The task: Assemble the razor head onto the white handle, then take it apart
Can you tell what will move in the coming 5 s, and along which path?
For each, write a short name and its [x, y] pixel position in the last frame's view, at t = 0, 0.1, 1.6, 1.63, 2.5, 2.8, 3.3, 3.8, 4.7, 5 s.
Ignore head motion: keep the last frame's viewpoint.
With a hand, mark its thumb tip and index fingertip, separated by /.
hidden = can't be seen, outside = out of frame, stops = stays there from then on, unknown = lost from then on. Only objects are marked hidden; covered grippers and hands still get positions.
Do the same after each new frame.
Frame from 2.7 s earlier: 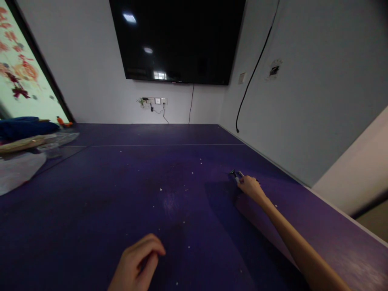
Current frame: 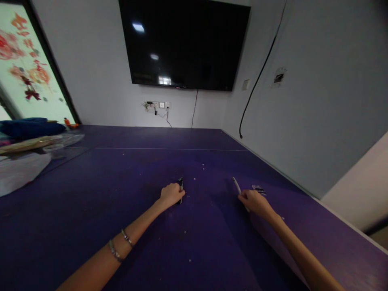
white toothbrush: [241, 194] [227, 191] [189, 194] stops
pack of razor cartridges: [259, 190] [259, 190] hidden hidden [240, 185] [207, 186] [195, 186] stops
left hand: [183, 191]/[179, 195] [183, 191]/[179, 195] [169, 179]/[166, 187] [169, 179]/[166, 187] [171, 184]/[169, 190] [171, 185]/[170, 190] [171, 186]/[170, 191] [172, 186]/[170, 191] [150, 179]/[147, 174] [150, 179]/[147, 174]
right hand: [239, 195]/[243, 202] [227, 194]/[230, 200] [252, 186]/[249, 180] [255, 187]/[251, 181] [242, 188]/[240, 179] [210, 190]/[207, 180] [197, 192]/[195, 181] [197, 193]/[195, 181] [221, 181]/[217, 178] [221, 181]/[217, 178]

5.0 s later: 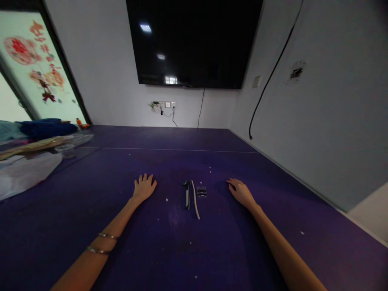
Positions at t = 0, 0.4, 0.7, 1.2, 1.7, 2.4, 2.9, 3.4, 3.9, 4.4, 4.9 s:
black and silver razor handle: [187, 197] [187, 197] [187, 197] [186, 196] [169, 187] [170, 189] [173, 180] [183, 185] stops
dark razor head: [186, 184] [186, 184] [186, 184] [181, 181] [177, 179] [176, 181] [178, 170] [188, 177] stops
left hand: [155, 181]/[152, 176] [159, 180]/[157, 180] [184, 189]/[182, 192] [190, 189]/[187, 193] [173, 179]/[175, 184] [176, 178]/[174, 187] [178, 173]/[179, 180] [187, 181]/[187, 190] stops
right hand: [230, 185]/[225, 182] [230, 186]/[225, 182] [230, 185]/[225, 181] [230, 185]/[226, 181] [230, 185]/[226, 181] [230, 185]/[226, 181] [225, 180]/[220, 176] [191, 176]/[188, 174] stops

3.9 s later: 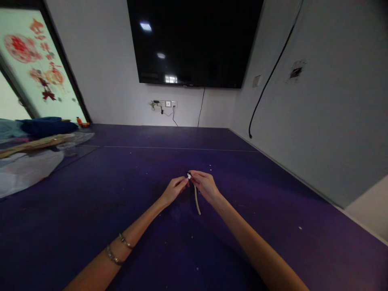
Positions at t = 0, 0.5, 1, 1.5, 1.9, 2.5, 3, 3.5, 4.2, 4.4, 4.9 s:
black and silver razor handle: [185, 182] [185, 182] [185, 182] [187, 182] [171, 172] [171, 173] [175, 175] [184, 177] [187, 180] stops
white toothbrush: [196, 197] [196, 197] [196, 197] [196, 197] [196, 197] [196, 197] [197, 194] [211, 169] [213, 172] stops
dark razor head: [189, 174] [189, 175] [189, 174] [190, 172] [186, 176] [182, 181] [182, 181] hidden hidden hidden hidden
left hand: [188, 179]/[189, 187] [188, 180]/[189, 186] [188, 180]/[189, 186] [189, 182]/[190, 187] [174, 163]/[179, 168] [175, 164]/[179, 169] [178, 165]/[183, 171] [189, 174]/[187, 173] [196, 183]/[193, 182] [198, 185]/[195, 184] [198, 185]/[195, 184]
right hand: [192, 174]/[191, 172] [192, 173]/[191, 172] [192, 173]/[190, 172] [193, 171]/[190, 170] [184, 176]/[181, 177] [189, 179]/[186, 179] [194, 196]/[197, 199] [215, 176]/[211, 179] [216, 176]/[212, 175] stops

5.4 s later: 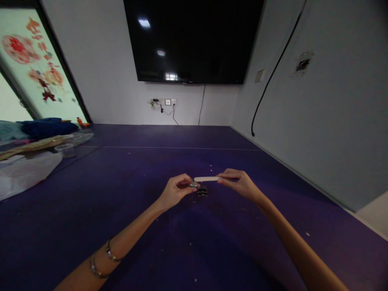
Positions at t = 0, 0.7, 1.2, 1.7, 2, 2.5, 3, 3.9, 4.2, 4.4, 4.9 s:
white toothbrush: [215, 179] [218, 181] [216, 183] [218, 181] [216, 180] [215, 184] [219, 182] [215, 170] [214, 176] [209, 186] [212, 205]
left hand: [197, 189]/[194, 188] [199, 190]/[196, 188] [199, 192]/[197, 188] [200, 193]/[196, 190] [200, 193]/[196, 191] [200, 194]/[197, 191] [199, 192]/[196, 189] [194, 183]/[190, 183] [186, 176]/[192, 180] [189, 180]/[192, 182] [192, 184]/[194, 186]
right hand: [219, 182]/[214, 180] [221, 183]/[216, 182] [220, 185]/[215, 182] [220, 184]/[216, 182] [219, 184]/[215, 181] [220, 184]/[215, 181] [221, 184]/[216, 182] [219, 173]/[216, 175] [211, 181]/[209, 174] [209, 190]/[206, 182] [213, 211]/[209, 195]

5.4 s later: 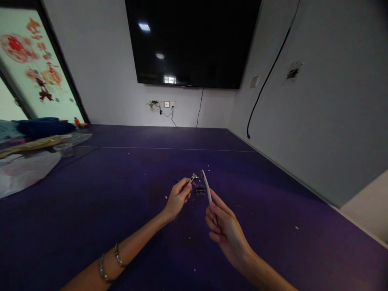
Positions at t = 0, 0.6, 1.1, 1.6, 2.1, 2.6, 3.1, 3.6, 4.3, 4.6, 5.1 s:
black and silver razor handle: [190, 182] [189, 182] [189, 184] [188, 180] [190, 186] [194, 196] [194, 199] [193, 191] [190, 190] [188, 189] [186, 188]
white toothbrush: [209, 196] [204, 209] [205, 201] [218, 181] [214, 180] [212, 186] [213, 190] [214, 185] [221, 181] [208, 177] [196, 204]
left hand: [192, 183]/[194, 186] [193, 185]/[195, 186] [193, 186]/[195, 187] [190, 180]/[194, 179] [193, 184]/[194, 191] [196, 186]/[199, 198] [196, 187]/[202, 200] [196, 187]/[201, 192] [192, 183]/[198, 188] [191, 180]/[195, 185] [191, 180]/[191, 186]
right hand: [209, 206]/[206, 193] [206, 213]/[203, 200] [204, 211]/[203, 197] [220, 187]/[211, 188] [217, 178]/[224, 194] [216, 183]/[221, 198] [216, 186]/[221, 199] [220, 179]/[230, 193] [225, 175]/[231, 189] [210, 179]/[203, 186] [199, 206]/[193, 218]

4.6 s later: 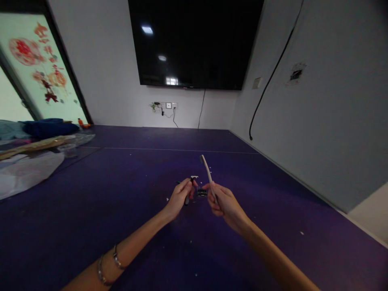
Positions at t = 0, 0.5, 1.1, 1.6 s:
white toothbrush: [210, 179] [198, 206] [203, 197] [200, 203]
right hand: [212, 181]/[206, 189] [201, 209]/[195, 221] stops

